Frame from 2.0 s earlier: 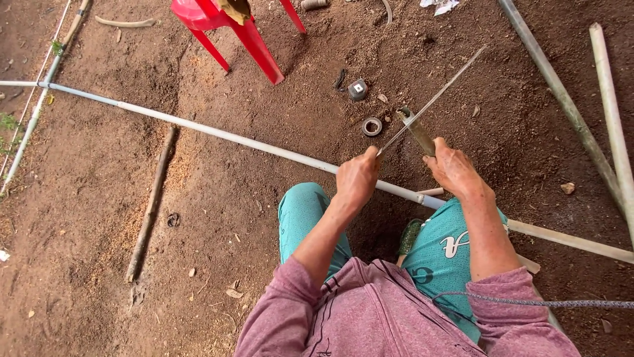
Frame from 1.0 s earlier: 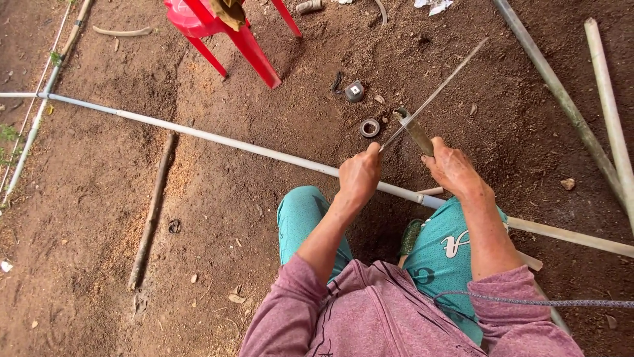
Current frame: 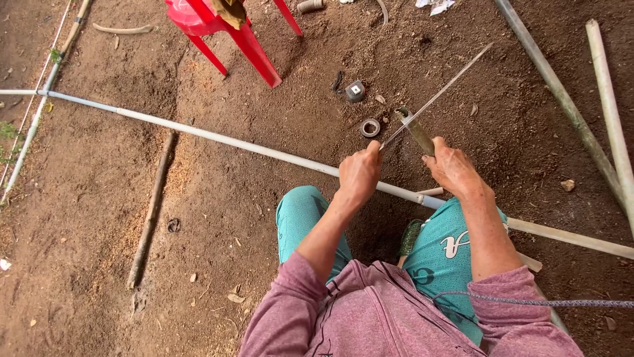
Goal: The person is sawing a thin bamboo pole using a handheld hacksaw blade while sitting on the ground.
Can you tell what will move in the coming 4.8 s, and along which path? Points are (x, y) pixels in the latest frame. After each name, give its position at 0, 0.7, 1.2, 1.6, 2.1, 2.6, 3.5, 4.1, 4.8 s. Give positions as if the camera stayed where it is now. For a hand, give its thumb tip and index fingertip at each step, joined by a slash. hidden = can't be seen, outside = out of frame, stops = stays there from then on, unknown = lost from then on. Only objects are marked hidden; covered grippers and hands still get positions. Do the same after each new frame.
hacksaw blade: (436, 96) (421, 108) (424, 105) (435, 98) (437, 96) (428, 102) (409, 123) (413, 121) (428, 102)
left hand: (378, 151)/(376, 158) (370, 163)/(368, 173) (372, 158)/(369, 167) (377, 151)/(375, 159) (381, 153)/(376, 159) (371, 159)/(369, 163) (353, 176)/(353, 182) (356, 170)/(355, 178) (372, 157)/(370, 161)

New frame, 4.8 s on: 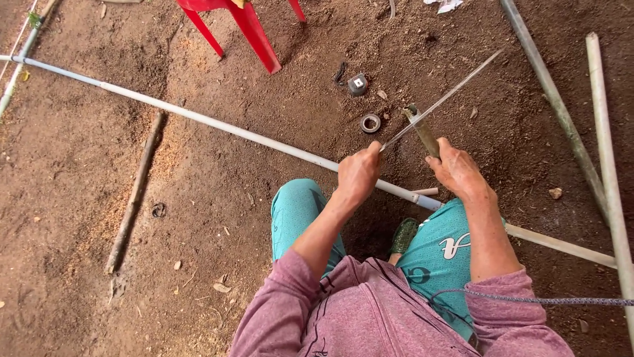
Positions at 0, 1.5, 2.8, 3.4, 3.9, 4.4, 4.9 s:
hacksaw blade: (440, 100) (420, 120) (440, 97) (446, 94) (434, 104) (422, 112) (415, 117)
left hand: (379, 153)/(376, 157) (360, 169)/(357, 175) (379, 151)/(377, 156) (382, 144)/(380, 151) (371, 153)/(370, 160) (363, 164)/(362, 169) (357, 171)/(357, 178)

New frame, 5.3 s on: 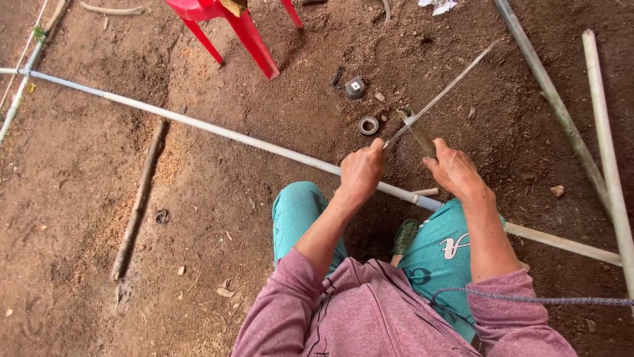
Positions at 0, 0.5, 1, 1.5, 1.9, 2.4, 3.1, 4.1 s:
hacksaw blade: (441, 93) (439, 94) (423, 110) (414, 117) (430, 98) (443, 89) (428, 103) (443, 87)
left hand: (382, 150)/(380, 155) (380, 150)/(378, 156) (367, 163)/(366, 168) (359, 167)/(355, 176) (371, 153)/(371, 161) (381, 147)/(380, 152) (372, 160)/(370, 164) (381, 145)/(381, 151)

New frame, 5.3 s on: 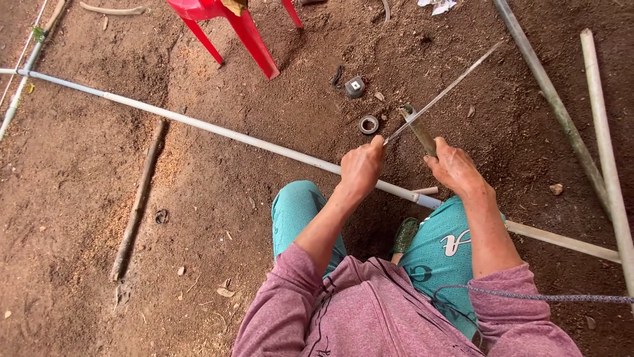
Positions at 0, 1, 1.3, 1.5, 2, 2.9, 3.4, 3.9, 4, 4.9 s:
hacksaw blade: (442, 93) (425, 109) (440, 92) (421, 110) (427, 103) (443, 92) (429, 105) (420, 112) (433, 104) (437, 97)
left hand: (380, 148)/(379, 153) (364, 157)/(363, 163) (379, 150)/(378, 154) (364, 163)/(362, 169) (368, 159)/(367, 165) (380, 146)/(377, 152) (365, 155)/(363, 160) (360, 161)/(359, 168) (368, 152)/(366, 158) (373, 152)/(372, 157)

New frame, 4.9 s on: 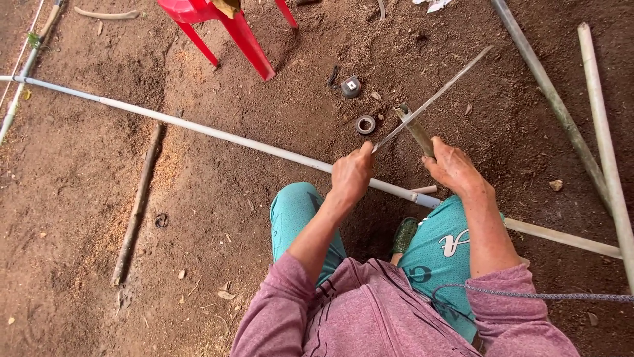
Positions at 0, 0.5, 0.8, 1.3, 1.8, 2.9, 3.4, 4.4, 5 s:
hacksaw blade: (432, 98) (442, 92) (422, 109) (416, 111) (422, 104) (419, 110) (418, 108) (447, 83) (442, 86)
left hand: (370, 154)/(368, 159) (379, 148)/(376, 153) (361, 159)/(359, 165) (362, 168)/(357, 173) (366, 162)/(365, 170) (364, 166)/(362, 172) (366, 164)/(363, 172) (387, 143)/(383, 149) (386, 145)/(381, 152)

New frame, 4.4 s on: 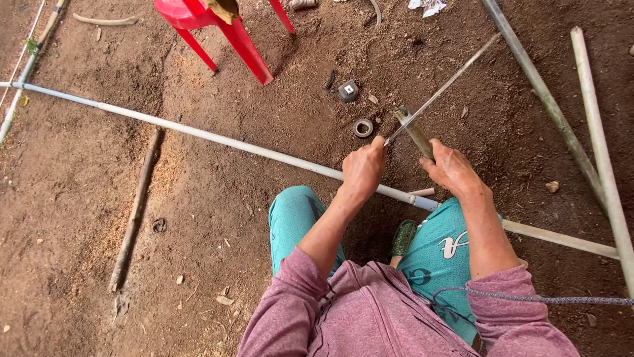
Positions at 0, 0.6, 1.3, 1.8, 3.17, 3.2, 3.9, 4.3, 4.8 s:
hacksaw blade: (442, 88) (437, 92) (422, 104) (440, 92) (427, 103) (423, 106) (411, 119) (433, 96) (437, 94)
left hand: (384, 147)/(380, 153) (383, 149)/(378, 157) (371, 162)/(368, 169) (381, 149)/(378, 157) (372, 159)/(368, 167) (368, 163)/(365, 171) (357, 172)/(355, 179) (376, 155)/(374, 161) (379, 152)/(376, 156)

